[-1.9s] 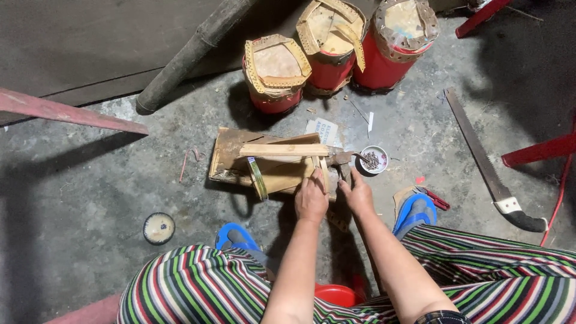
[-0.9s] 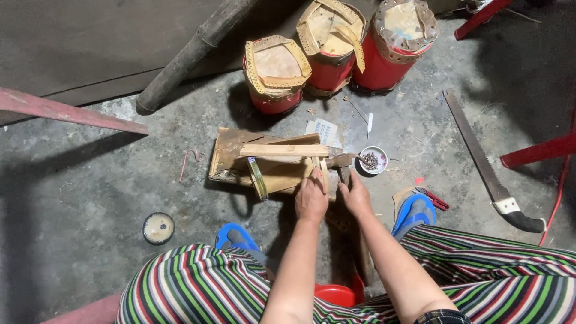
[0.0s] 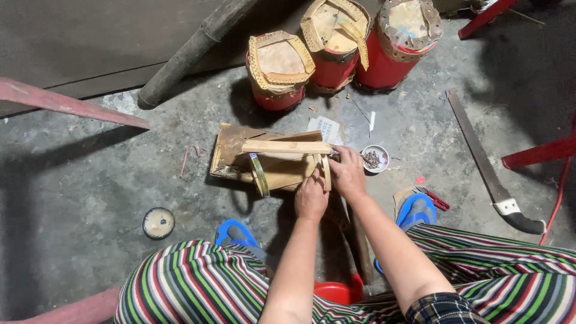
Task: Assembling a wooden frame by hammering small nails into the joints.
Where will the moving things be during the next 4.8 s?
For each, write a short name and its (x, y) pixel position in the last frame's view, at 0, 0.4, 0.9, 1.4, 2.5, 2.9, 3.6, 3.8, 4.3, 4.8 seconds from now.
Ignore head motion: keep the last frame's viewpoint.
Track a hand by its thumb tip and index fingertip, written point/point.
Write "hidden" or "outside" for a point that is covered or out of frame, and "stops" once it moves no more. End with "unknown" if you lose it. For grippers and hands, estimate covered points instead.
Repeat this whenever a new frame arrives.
right hand: (325, 168)/(324, 165) (327, 163)/(325, 161) (323, 164)/(322, 162) (319, 166)/(319, 164) (313, 166)/(316, 166) (318, 166)/(324, 171) (322, 167)/(325, 167) (322, 169)/(325, 169) (323, 174)/(325, 175) (334, 164)/(336, 165)

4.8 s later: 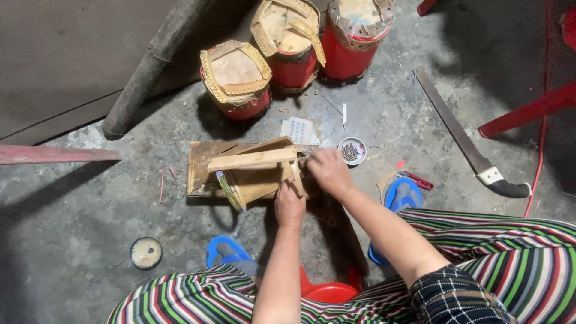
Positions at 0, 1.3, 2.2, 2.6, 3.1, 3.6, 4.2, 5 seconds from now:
left hand: (301, 195)/(295, 180) (303, 185)/(296, 174) (303, 188)/(298, 177) (305, 187)/(299, 174) (305, 184)/(300, 172) (307, 188)/(300, 175) stops
right hand: (308, 164)/(310, 165) (359, 160)/(359, 162) (352, 153)/(353, 151) (345, 152)/(348, 154) (350, 149)/(355, 145) (348, 128)/(348, 125) (298, 159)/(300, 159) (296, 160)/(300, 163)

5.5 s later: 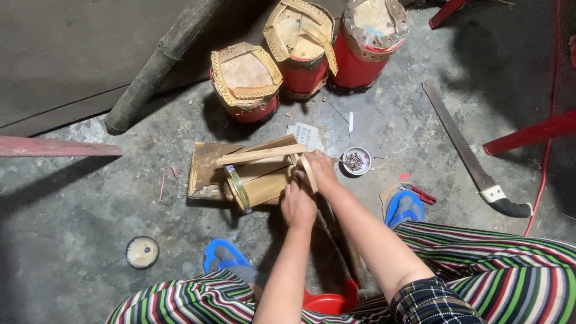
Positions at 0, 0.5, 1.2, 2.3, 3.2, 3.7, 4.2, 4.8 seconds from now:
claw hammer with wooden handle: (338, 223) (338, 223) (330, 184) (327, 181) (327, 179) stops
left hand: (303, 197)/(303, 186) (303, 191)/(303, 183) (315, 194)/(301, 171) (312, 193)/(305, 187) (305, 192)/(302, 180) stops
right hand: (298, 173)/(306, 169) (298, 176)/(304, 173) (319, 195)/(331, 198) (328, 199)/(333, 196) (330, 195)/(334, 194) (327, 193)/(331, 191) (325, 195)/(333, 193) (325, 190)/(330, 191)

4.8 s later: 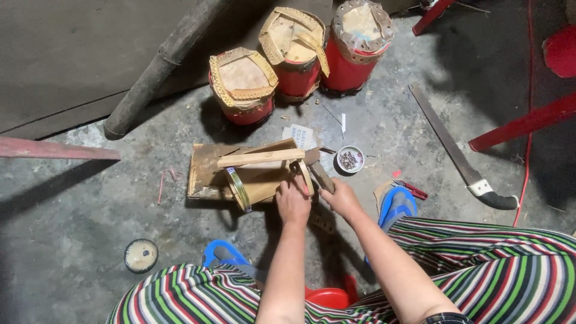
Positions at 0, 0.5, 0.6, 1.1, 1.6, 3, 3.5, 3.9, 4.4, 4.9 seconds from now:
right hand: (321, 188)/(326, 189) (318, 194)/(328, 193) (318, 190)/(325, 192) (319, 194)/(326, 194) (317, 192)/(325, 193) (312, 196)/(321, 188) (310, 192)/(320, 183) (311, 192)/(319, 188) (313, 191)/(319, 191) (318, 197)/(324, 192)

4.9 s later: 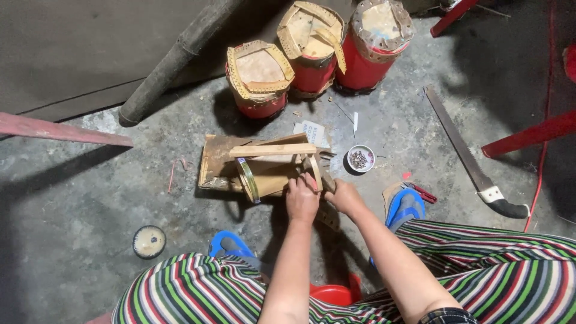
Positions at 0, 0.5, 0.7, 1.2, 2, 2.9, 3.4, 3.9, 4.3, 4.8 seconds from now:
claw hammer with wooden handle: (326, 177) (328, 176) (327, 182) (329, 178) (397, 184) (413, 176) stops
wooden slat frame with hoops: (275, 167) (274, 168) (275, 167) (274, 167) (275, 168) (291, 173) (291, 173) (280, 170) (278, 167) (288, 163)
left hand: (318, 191)/(306, 175) (317, 193)/(305, 176) (317, 193)/(307, 180) (316, 193)/(306, 175) (314, 194)/(306, 182) (306, 213)/(295, 185) (274, 213)/(260, 195) (277, 186)/(256, 183) (264, 181)/(264, 186) (264, 167)/(263, 173)
right hand: (326, 194)/(332, 189) (325, 194)/(333, 186) (319, 195)/(327, 188) (324, 195)/(331, 188) (372, 193)/(383, 193) (370, 135)/(371, 125) (342, 175)/(361, 167) (311, 177)/(327, 174) (307, 181)/(311, 184) (322, 157)/(326, 146)

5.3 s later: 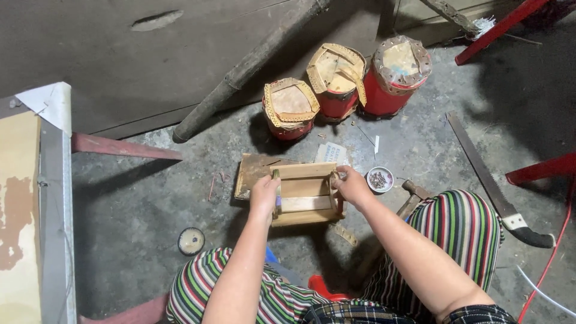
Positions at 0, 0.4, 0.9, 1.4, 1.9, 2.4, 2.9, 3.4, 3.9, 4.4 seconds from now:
left hand: (279, 179)/(269, 177) (282, 180)/(268, 177) (289, 191)/(280, 187) (279, 191)/(281, 194) (275, 182)/(271, 178) (264, 203)/(266, 199) (273, 198)/(269, 192) (281, 191)/(276, 185) (278, 188)/(278, 178) (280, 199)/(278, 187)
right hand: (331, 184)/(334, 171) (331, 179)/(338, 166) (328, 185)/(342, 167) (331, 188)/(331, 180) (331, 185)/(338, 176) (336, 177)/(344, 172) (337, 177)/(343, 172) (309, 192)/(311, 177) (310, 198)/(310, 194) (311, 200)/(311, 195)

